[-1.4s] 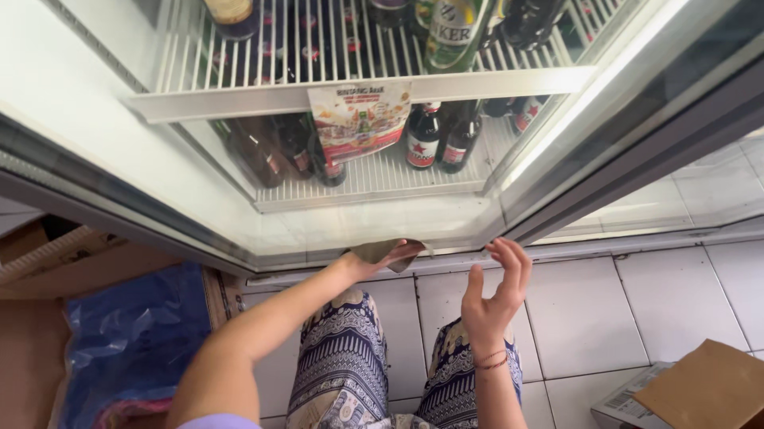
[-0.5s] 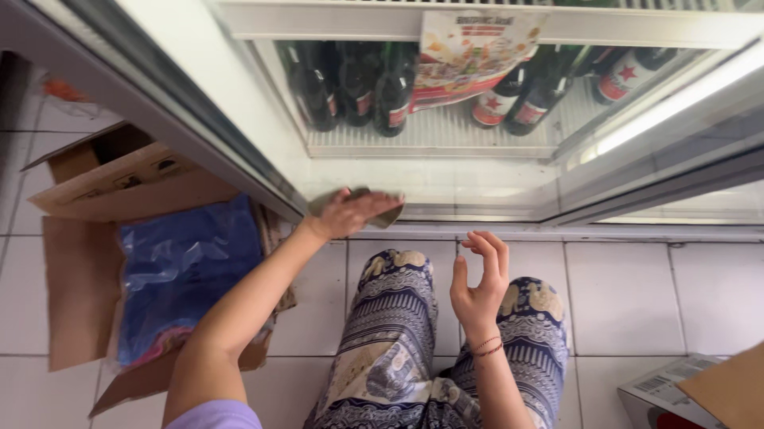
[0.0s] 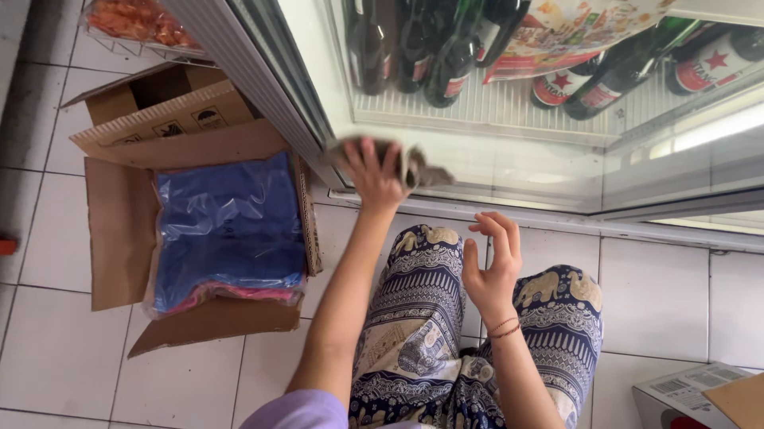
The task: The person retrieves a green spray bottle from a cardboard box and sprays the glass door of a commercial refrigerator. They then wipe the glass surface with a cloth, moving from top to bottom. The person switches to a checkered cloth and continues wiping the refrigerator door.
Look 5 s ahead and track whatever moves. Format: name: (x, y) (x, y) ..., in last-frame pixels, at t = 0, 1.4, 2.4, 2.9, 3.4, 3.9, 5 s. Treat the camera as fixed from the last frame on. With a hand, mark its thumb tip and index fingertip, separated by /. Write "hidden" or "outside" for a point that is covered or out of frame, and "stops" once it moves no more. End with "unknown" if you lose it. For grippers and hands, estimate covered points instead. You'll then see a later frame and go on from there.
olive-green cloth: (392, 164) (361, 174) (444, 215) (628, 197) (569, 274) outside hidden
left hand: (410, 159)/(392, 142) (407, 191)/(410, 165) (445, 228)/(475, 203) (625, 205)/(677, 191) (562, 274)/(571, 260) outside unknown
right hand: (471, 238)/(476, 217) (496, 244)/(496, 225) (536, 255)/(545, 235) (600, 275)/(614, 259) (652, 352)/(667, 335) outside unknown

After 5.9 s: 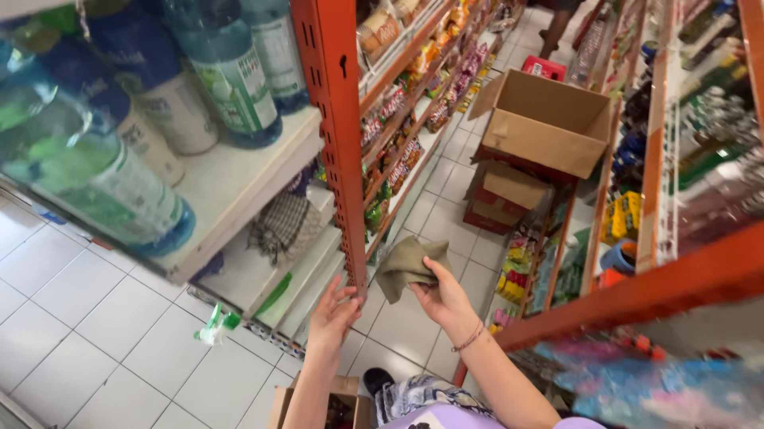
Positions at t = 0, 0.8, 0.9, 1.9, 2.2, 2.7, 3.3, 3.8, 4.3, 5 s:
olive-green cloth: (408, 266) (397, 187) (392, 186) (302, 221) (302, 221) (302, 221) hidden hidden hidden hidden
checkered cloth: (284, 226) (314, 190) (314, 196) (260, 403) outside outside outside outside hidden hidden
left hand: (352, 303)/(340, 279) (326, 214)/(325, 212) (326, 233)/(320, 231) (292, 422)/(289, 411) outside outside outside outside unknown
right hand: (429, 261)/(424, 258) (414, 189)/(407, 190) (409, 188)/(402, 189) (325, 229)/(323, 236) (294, 356)/(280, 370) outside outside outside unknown

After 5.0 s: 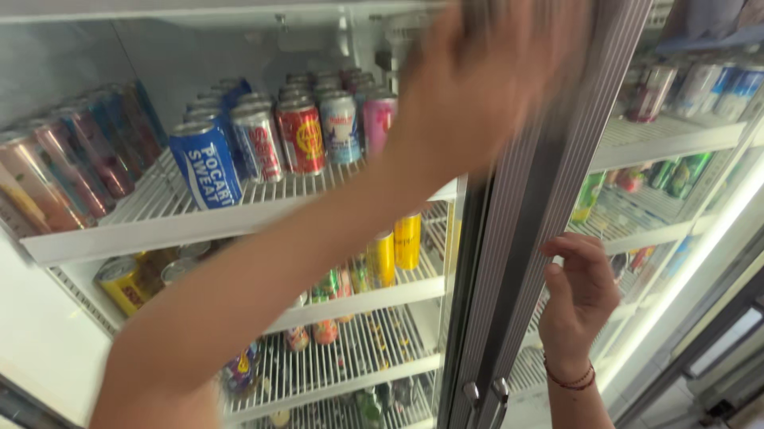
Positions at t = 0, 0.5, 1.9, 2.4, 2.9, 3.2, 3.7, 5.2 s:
checkered cloth: (507, 42) outside (346, 232) (279, 294) (254, 166) (332, 402) (381, 268) (406, 395)
left hand: (503, 135)/(541, 86) (502, 13)/outside (292, 230)/(376, 222) (302, 294)/(307, 272) (247, 207)/(248, 169) (336, 397)/(365, 383) (368, 281)/(382, 256) (402, 397)/(435, 385)
right hand: (551, 264)/(558, 245) (581, 206)/(593, 186) (470, 209)/(475, 189) (450, 224)/(446, 211) (435, 267)/(434, 259) (441, 278)/(441, 270) (467, 301)/(463, 289) (500, 357)/(495, 349)

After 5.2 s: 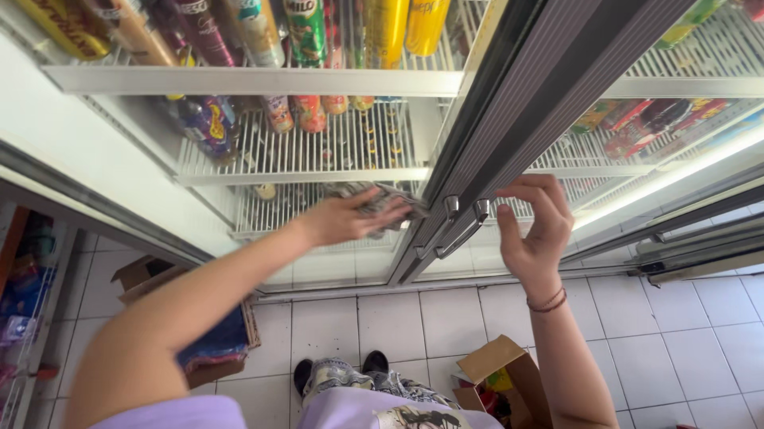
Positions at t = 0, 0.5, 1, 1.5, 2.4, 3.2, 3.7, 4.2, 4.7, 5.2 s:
checkered cloth: (380, 205) (339, 202) (200, 150) (256, 213) (238, 126) (499, 176) (632, 28) (557, 61) (434, 251) (467, 232)
left hand: (375, 205)/(414, 204) (339, 196)/(350, 183) (203, 169)/(240, 153) (275, 231)/(284, 218) (288, 159)/(287, 117) (478, 183)/(516, 175) (588, 62)/(680, 57) (534, 121)/(593, 108) (442, 254)/(468, 245) (468, 246)/(492, 237)
right hand: (503, 205)/(502, 195) (469, 232)/(466, 225) (437, 250)/(433, 244) (445, 253)/(439, 249) (447, 252)/(443, 246) (563, 224)/(563, 217) (560, 222)/(559, 216) (541, 257)/(542, 251) (507, 295)/(509, 288) (485, 291)/(486, 285)

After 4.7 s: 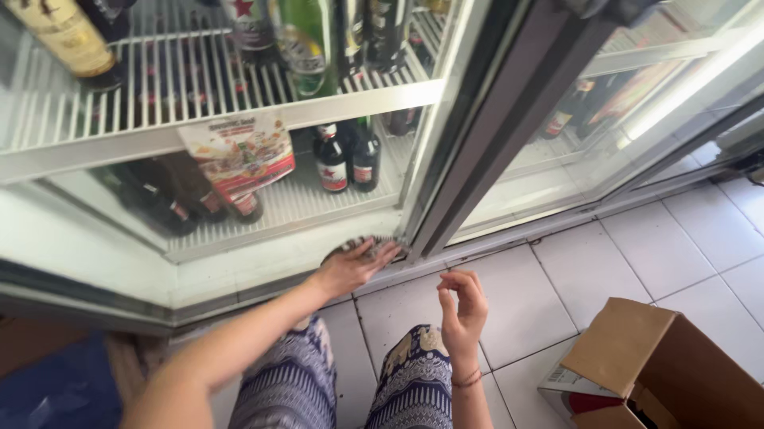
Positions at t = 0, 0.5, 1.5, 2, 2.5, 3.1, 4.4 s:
checkered cloth: (364, 253) (376, 219) (230, 273) (298, 323) (311, 244) (358, 233) (444, 321)
left hand: (374, 255)/(399, 240) (382, 236)/(401, 219) (241, 292)/(250, 279) (288, 337)/(304, 330) (339, 278)/(344, 261) (360, 258)/(382, 244) (448, 330)/(457, 329)
right hand: (441, 286)/(441, 276) (420, 287)/(420, 279) (355, 318)/(353, 316) (368, 327)/(363, 324) (408, 333)/(405, 328) (414, 326)/(411, 320) (481, 357)/(480, 349)

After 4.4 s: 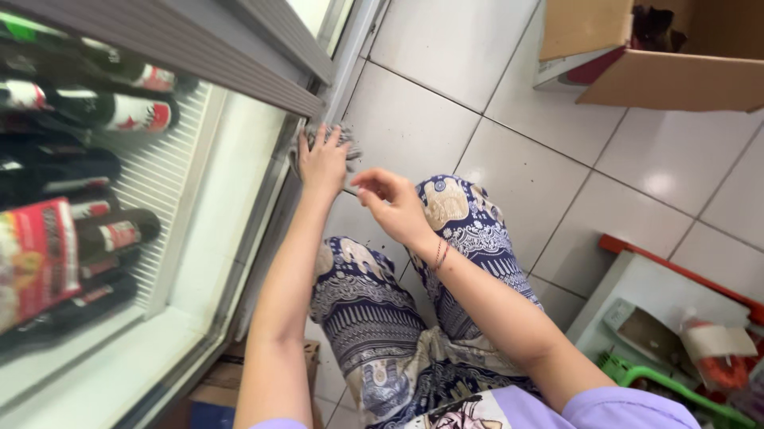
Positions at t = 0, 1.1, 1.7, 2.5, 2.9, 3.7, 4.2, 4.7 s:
checkered cloth: (325, 155) outside hidden hidden hidden outside hidden hidden
left hand: (336, 160)/(345, 144) outside unknown
right hand: (368, 190)/(360, 182) outside unknown

